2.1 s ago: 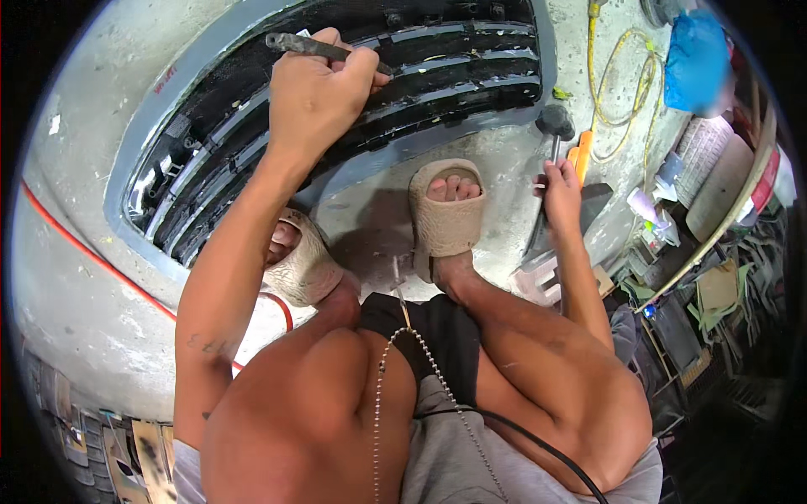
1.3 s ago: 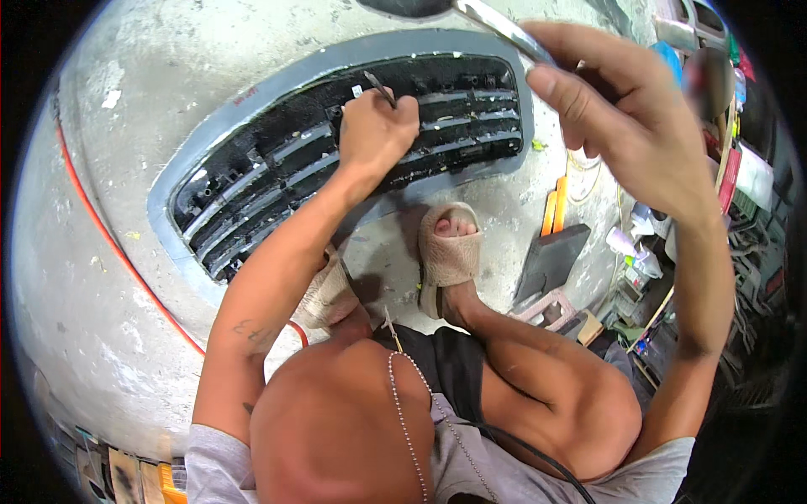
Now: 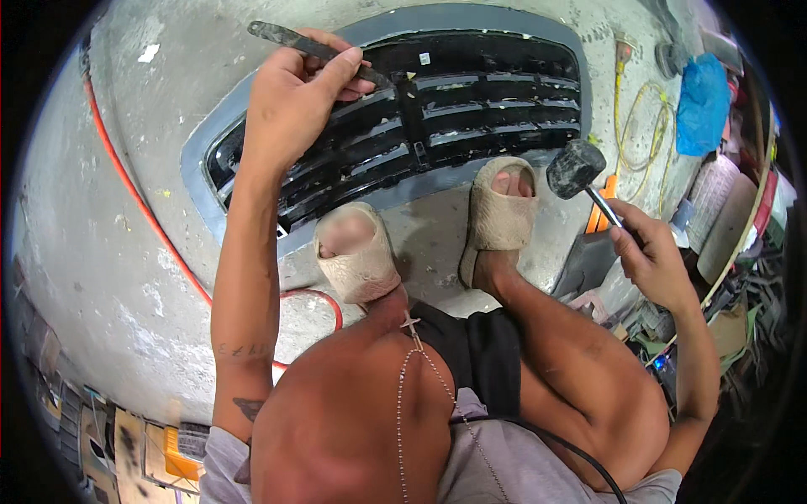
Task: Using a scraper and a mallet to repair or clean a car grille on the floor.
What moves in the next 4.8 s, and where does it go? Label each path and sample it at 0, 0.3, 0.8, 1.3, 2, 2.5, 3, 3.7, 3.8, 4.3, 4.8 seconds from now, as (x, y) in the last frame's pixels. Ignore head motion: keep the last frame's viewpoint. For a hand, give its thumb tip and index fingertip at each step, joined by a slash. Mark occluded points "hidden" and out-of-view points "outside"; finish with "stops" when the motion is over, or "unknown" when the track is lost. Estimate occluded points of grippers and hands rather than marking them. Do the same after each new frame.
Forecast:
flat metal scraper: (322, 53) (338, 99) (259, 131) (336, 98) (335, 96) (358, 89) (204, 140) (141, 173) (125, 182) (122, 212) (209, 197)
black rubber mallet: (596, 198) (552, 174) (528, 176) (524, 177) (544, 82) (407, 36) (546, 102) (556, 124) (551, 124) (550, 134) (546, 137)
left hand: (348, 48)/(346, 47) (362, 102)/(366, 105) (291, 122)/(289, 120) (358, 114)/(350, 103) (353, 113)/(343, 103) (362, 121)/(359, 103) (239, 135)/(241, 129) (169, 140)/(177, 134) (145, 154)/(155, 151) (145, 169)/(151, 169) (235, 194)/(239, 189)
right hand: (613, 230)/(604, 207) (565, 205)/(551, 180) (541, 202)/(525, 182) (537, 200)/(525, 186) (573, 140)/(555, 87) (517, 69)/(448, 28) (579, 142)/(562, 106) (575, 153)/(563, 124) (572, 153)/(560, 122) (568, 157)/(555, 130) (562, 161)/(550, 135)

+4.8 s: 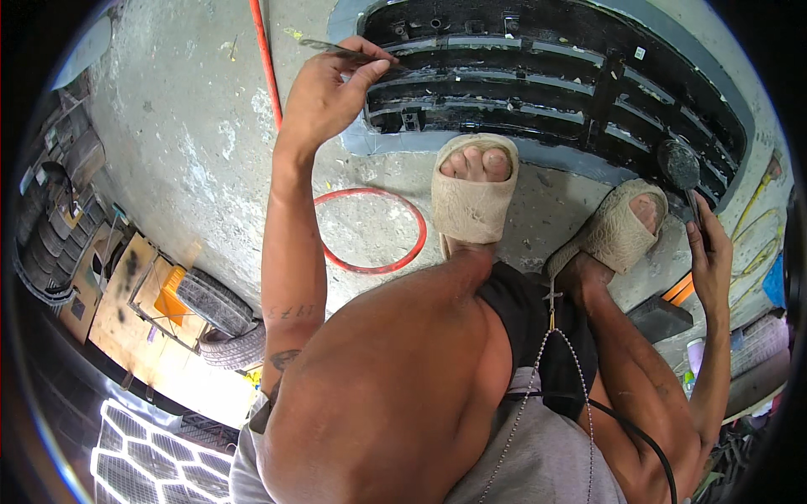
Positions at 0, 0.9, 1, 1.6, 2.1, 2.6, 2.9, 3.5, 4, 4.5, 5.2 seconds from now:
flat metal scraper: (351, 54) (384, 48) (387, 52) (320, 77) (311, 75) (282, 89) (340, 82) (365, 62) (326, 60) (353, 57) (358, 49)
black rubber mallet: (690, 194) outside outside (621, 82) (741, 154) (745, 178) (740, 175) (735, 164) (724, 165) (717, 156) (727, 163)
left hand: (383, 64)/(387, 62) (390, 68)/(392, 62) (391, 67)/(396, 58) (352, 69)/(356, 74) (340, 67)/(345, 73) (313, 79)/(312, 86) (364, 72)/(374, 79) (395, 65)/(396, 65) (355, 67)/(352, 68) (384, 60)/(383, 63) (387, 43)/(390, 51)
right hand: (691, 224)/(693, 195) (499, 30)/outside (487, 34)/outside (640, 142)/(635, 93) (732, 198)/(738, 166) (735, 211)/(739, 188) (732, 208)/(736, 186) (727, 201)/(731, 177) (716, 209)/(721, 181) (712, 199)/(717, 170) (720, 210)/(727, 180)

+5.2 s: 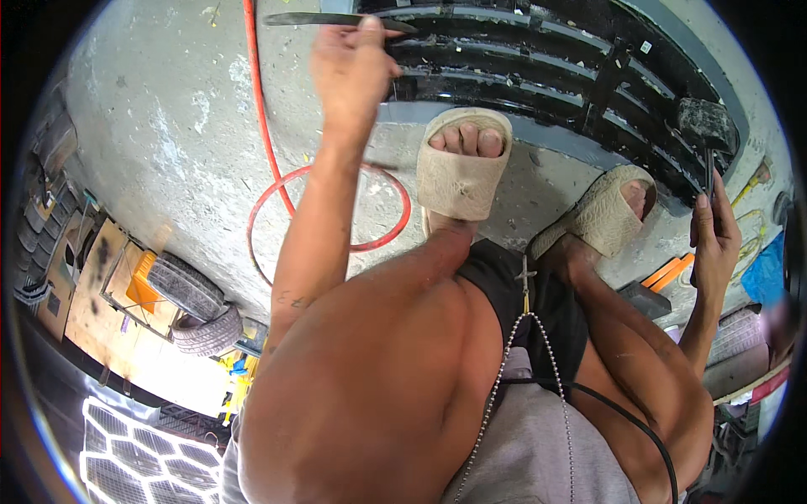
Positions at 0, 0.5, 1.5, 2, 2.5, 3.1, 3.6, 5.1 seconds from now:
flat metal scraper: (340, 20) (301, 26) (411, 16) (413, 18) (430, 117) (464, 41) (450, 32) (411, 57)
black rubber mallet: (709, 154) (704, 162) (694, 123) (606, 82) (558, 206) (557, 174) stops
left hand: (373, 15)/(373, 24) (335, 21)/(340, 28) (384, 45)/(395, 28) (380, 53)/(395, 31) (397, 107)/(417, 79) (408, 59)/(397, 33) (396, 78)/(392, 40) (403, 64)/(414, 46)
right hand: (700, 197)/(707, 170) (696, 201)/(703, 174) (685, 175)/(691, 139) (613, 143)/(615, 88) (587, 224)/(583, 182) (527, 74)/(508, 53) (477, 30)/(469, 24) (425, 119)/(420, 69)

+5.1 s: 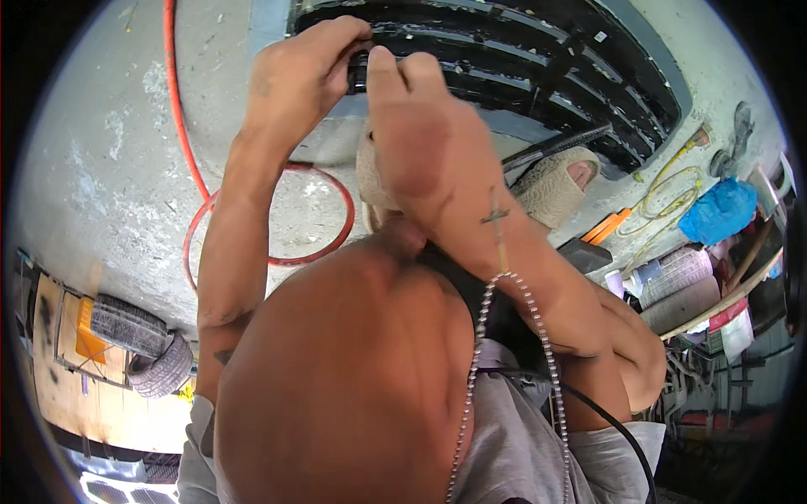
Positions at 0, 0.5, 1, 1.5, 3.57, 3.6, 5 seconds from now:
flat metal scraper: (372, 44) (483, 32) (442, 22) hidden (395, 10) (391, 11) (362, 20)
left hand: (353, 50)/(367, 30) (378, 42)/(385, 5) (366, 38)/outside (359, 17)/outside (337, 37)/(354, 10) (337, 37)/(354, 10) (258, 14)/(256, 3)
right hand: (387, 112)/(380, 56) (527, 51)/(514, 33) (498, 25)/(486, 20) (498, 29)/(480, 18) outside outside (393, 13)/(385, 11)

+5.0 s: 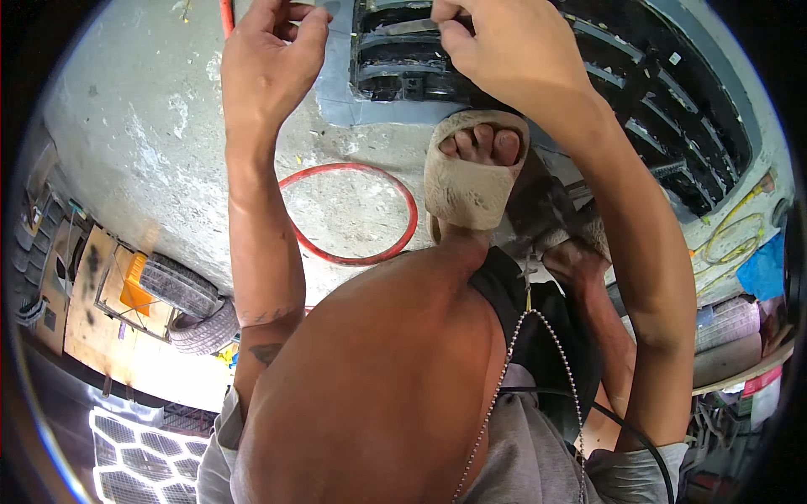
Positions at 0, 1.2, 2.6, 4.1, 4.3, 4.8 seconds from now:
flat metal scraper: (429, 25) (649, 82) (729, 132) outside (526, 55) (597, 74)
black rubber mallet: (574, 194) (574, 194) (574, 194) (618, 201) (601, 210) (598, 198)
left hand: (320, 13)/(316, 1) outside (613, 91)/(608, 68) (480, 4)/(477, 5) (540, 81)/(536, 74) (590, 84)/(584, 84)
right hand: (461, 19)/(453, 17) (664, 97)/(658, 80) (682, 113)/(685, 87) (638, 243)/(644, 227) (623, 248)/(629, 231) (622, 236)/(628, 218)

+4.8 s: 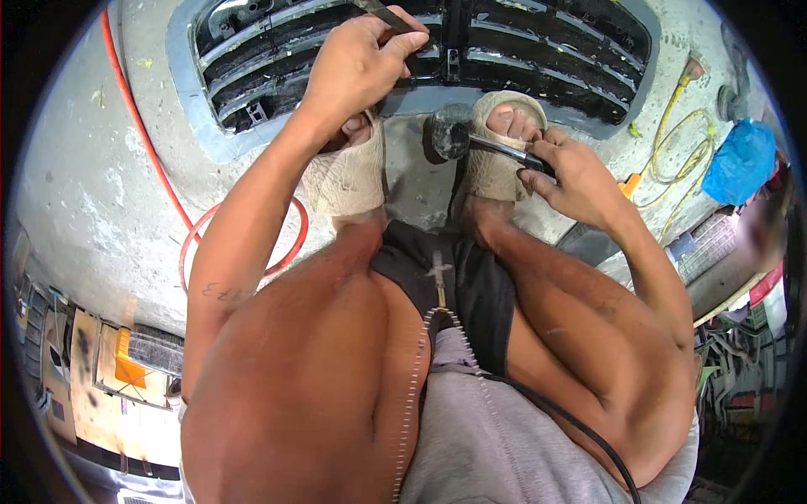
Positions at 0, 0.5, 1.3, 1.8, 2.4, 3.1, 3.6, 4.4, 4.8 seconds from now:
flat metal scraper: (392, 19) (440, 15) (367, 30) (123, 79) (123, 75) (123, 75) hidden hidden hidden
black rubber mallet: (487, 145) (701, 35) (542, 139) (464, 176) (486, 148) hidden hidden (622, 171) (738, 393)
black car grille with gray frame: (455, 28) (455, 28) (455, 28) (455, 28) (461, 25) (415, 20) outside outside outside
left hand: (415, 35)/(415, 38) (421, 47)/(422, 40) (397, 46)/(392, 44) (150, 47)/(166, 45) (191, 87)/(208, 99) (164, 91)/(182, 98) unknown
right hand: (531, 176)/(533, 156) (666, 139)/(657, 106) (575, 178)/(571, 140) (522, 203)/(508, 176) (531, 193)/(527, 156) unknown

